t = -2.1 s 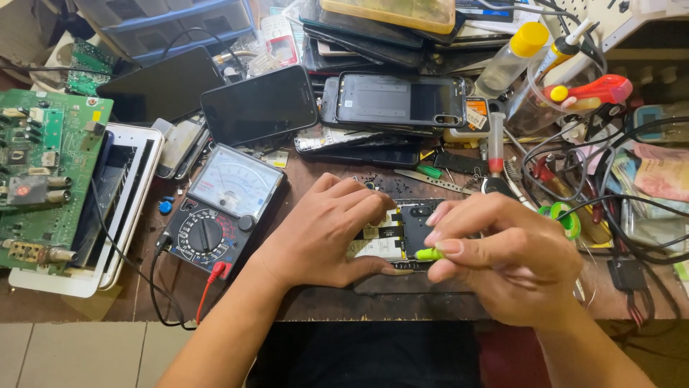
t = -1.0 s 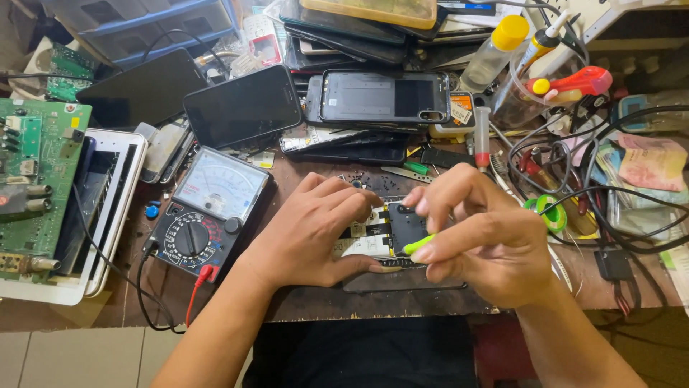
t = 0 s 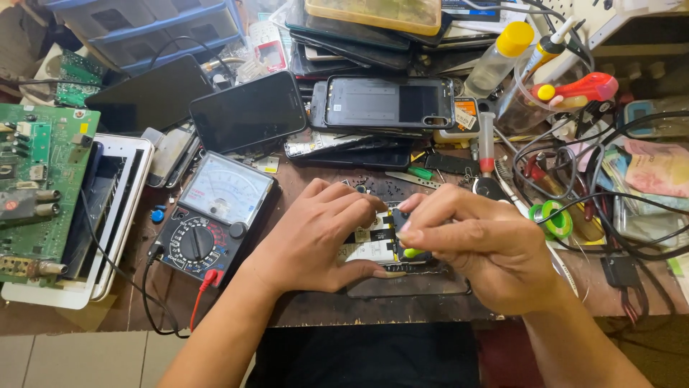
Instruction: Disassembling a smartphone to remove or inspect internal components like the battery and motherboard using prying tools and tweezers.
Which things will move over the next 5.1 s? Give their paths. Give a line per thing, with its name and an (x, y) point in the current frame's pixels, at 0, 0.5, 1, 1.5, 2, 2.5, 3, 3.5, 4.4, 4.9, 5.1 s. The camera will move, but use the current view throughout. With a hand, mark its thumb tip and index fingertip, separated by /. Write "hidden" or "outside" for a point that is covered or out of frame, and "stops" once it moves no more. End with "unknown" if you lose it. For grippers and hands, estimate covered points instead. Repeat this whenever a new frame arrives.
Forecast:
green precision screwdriver: (415, 251) (427, 261) (415, 261) (419, 253) (417, 251) (416, 249) (406, 256) (413, 252) (414, 251) (456, 222) (444, 228)
left hand: (390, 276)/(368, 228) (364, 243)/(359, 195) (298, 170)/(304, 183) (304, 173)/(312, 187) (304, 173)/(313, 187) (306, 175)/(314, 189) (307, 174)/(313, 188) (307, 174)/(313, 188) (307, 174)/(314, 186) (314, 178)/(319, 187) (318, 179)/(321, 187)
right hand: (435, 248)/(412, 243) (426, 295)/(425, 278) (443, 290)/(419, 271) (435, 253)/(417, 239) (428, 292)/(412, 260) (434, 244)/(414, 234) (432, 285)/(417, 254) (428, 247)/(418, 241) (416, 276)/(410, 238) (461, 234)/(482, 186) (442, 240)/(457, 203)

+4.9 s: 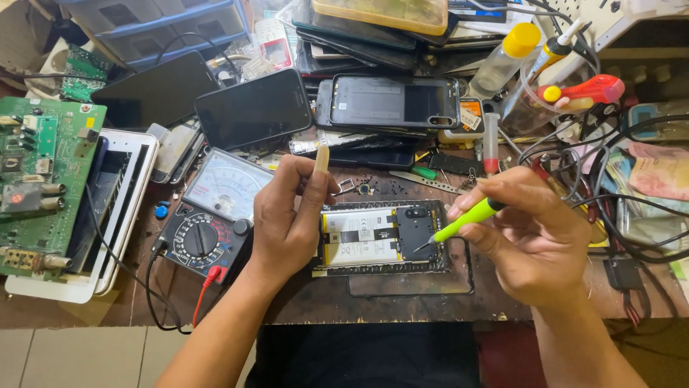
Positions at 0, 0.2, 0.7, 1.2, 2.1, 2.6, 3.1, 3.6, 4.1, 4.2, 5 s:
green precision screwdriver: (463, 221) (451, 227) (455, 221) (491, 169) (467, 166) (468, 166) (508, 166) (530, 186) (527, 193) stops
opened smartphone with exposed battery: (378, 236) (378, 236) (378, 236) (378, 236) (378, 236) (378, 236) (378, 236) (378, 236) (378, 236) (380, 233) (399, 227)
black plastic motherboard cover: (419, 232) (419, 232) (419, 232) (419, 232) (419, 232) (419, 232) (419, 232) (419, 232) (419, 232) (419, 232) (435, 177)
left hand: (320, 176)/(325, 185) (324, 177)/(326, 185) (330, 179)/(330, 184) (397, 245)/(385, 199) (413, 265)/(396, 201) (416, 266)/(393, 204) (408, 252)/(390, 191) (395, 280)/(386, 219) (396, 276)/(383, 226) (395, 274)/(381, 228) (343, 180)/(359, 166)
right hand: (466, 233)/(489, 186) (447, 240)/(464, 202) (456, 234)/(477, 189) (492, 166)/(530, 147) (467, 166)/(496, 150) (469, 165)/(497, 151) (514, 165)/(560, 158) (532, 193)/(553, 214) (486, 210)/(498, 201) (459, 226)/(469, 205) (452, 174)/(451, 140)

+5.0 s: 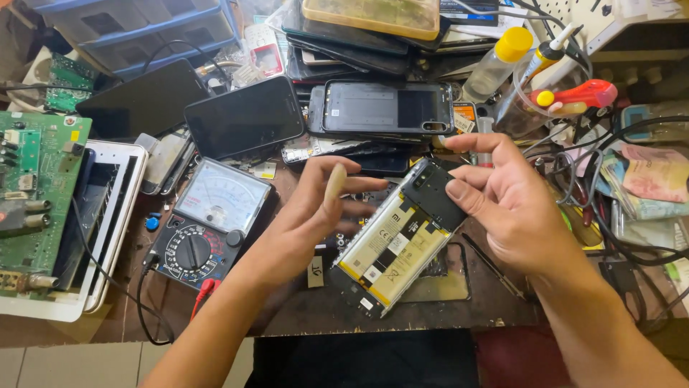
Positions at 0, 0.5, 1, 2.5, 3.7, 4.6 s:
opened smartphone with exposed battery: (398, 237) (379, 232) (386, 242) (383, 247) (371, 243) (385, 250)
black plastic motherboard cover: (435, 192) (404, 181) (402, 193) (412, 189) (477, 180) (451, 177)
left hand: (341, 193)/(356, 176) (325, 162)/(400, 151) (323, 199)/(396, 160) (395, 232)/(401, 163) (363, 235)/(386, 158) (381, 260)/(394, 162)
right hand: (450, 182)/(448, 147) (410, 196)/(408, 163) (408, 216)/(401, 150) (437, 207)/(415, 171) (494, 171)/(490, 156) (414, 228)/(426, 211)

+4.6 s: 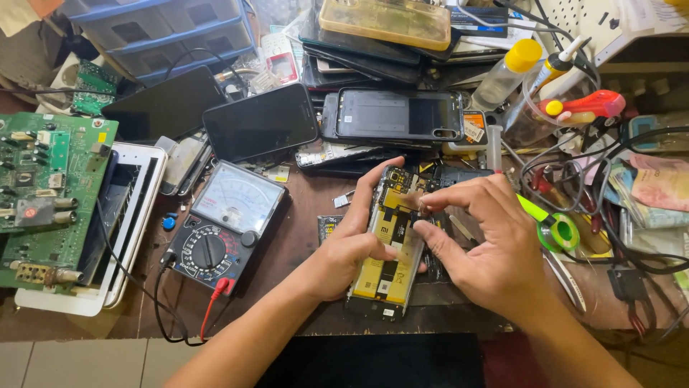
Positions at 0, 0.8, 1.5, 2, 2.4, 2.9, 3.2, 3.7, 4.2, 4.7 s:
opened smartphone with exposed battery: (392, 244) (395, 239) (394, 239) (398, 240) (398, 241) (398, 242) (395, 240) (387, 230) (394, 234) (396, 240)
left hand: (388, 252)/(401, 160) (390, 260)/(399, 161) (378, 252)/(391, 158) (379, 267)/(395, 164) (381, 270)/(396, 163) (385, 277)/(406, 166) (382, 264)/(397, 162) (372, 237)/(391, 152) (368, 256)/(389, 149) (373, 260)/(388, 156)
right hand: (420, 223)/(432, 206) (426, 218)/(430, 212) (428, 213)/(428, 205) (419, 209)/(421, 205) (418, 210)/(420, 206) (416, 214)/(424, 212) (424, 208)/(431, 208) (427, 219)/(442, 207) (412, 237)/(419, 227) (403, 236)/(412, 224)

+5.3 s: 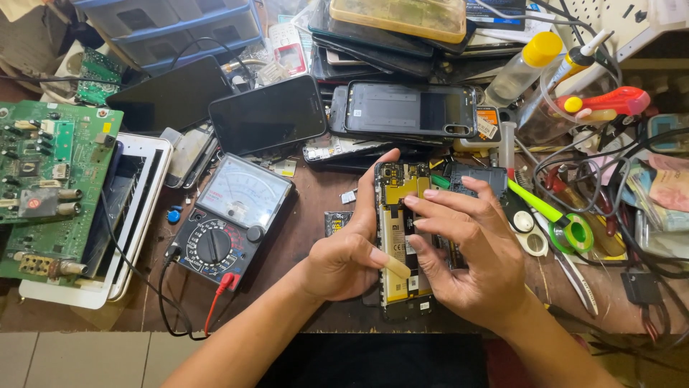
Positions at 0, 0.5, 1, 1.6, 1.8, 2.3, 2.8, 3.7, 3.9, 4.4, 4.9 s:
left hand: (379, 259)/(398, 154) (379, 262)/(399, 156) (381, 272)/(403, 160) (370, 240)/(397, 148) (365, 236)/(396, 148) (368, 233)/(396, 152) (382, 239)/(407, 163) (381, 233)/(400, 157) (380, 237)/(400, 158) (383, 237)/(401, 156) (385, 243)/(398, 156)
right hand: (413, 236)/(421, 225) (416, 239)/(421, 235) (416, 243)/(415, 227) (443, 237)/(459, 227) (442, 233)/(454, 225) (437, 241)/(451, 227) (475, 198)/(492, 184) (439, 230)/(441, 229) (443, 231)/(451, 235) (445, 233)/(463, 237) (435, 238)/(442, 241)

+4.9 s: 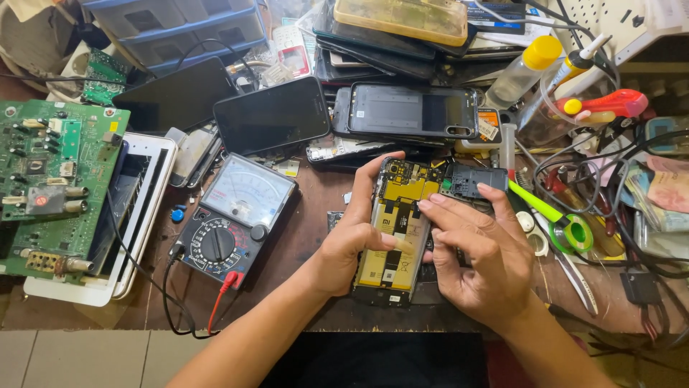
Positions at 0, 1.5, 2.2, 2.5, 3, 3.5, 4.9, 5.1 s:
opened smartphone with exposed battery: (396, 232) (428, 201) (410, 221) (381, 215) (386, 221) (394, 232) (408, 244) (409, 244)
black metal tweezers: hidden hidden hidden hidden (500, 256) (590, 177) (505, 132) (499, 132)
left hand: (387, 242)/(400, 157) (338, 173)/(363, 137) (371, 229)/(378, 138) (373, 187)/(362, 137) (402, 206)/(373, 153) (412, 218)/(391, 164) (431, 234)/(416, 176) (434, 233)/(419, 175)
right hand: (436, 238)/(443, 240) (449, 226)/(458, 209) (439, 259)/(441, 237) (410, 290)/(418, 238) (501, 283)/(502, 246) (590, 205)/(608, 176) (484, 146)/(495, 136) (479, 148)/(489, 136)

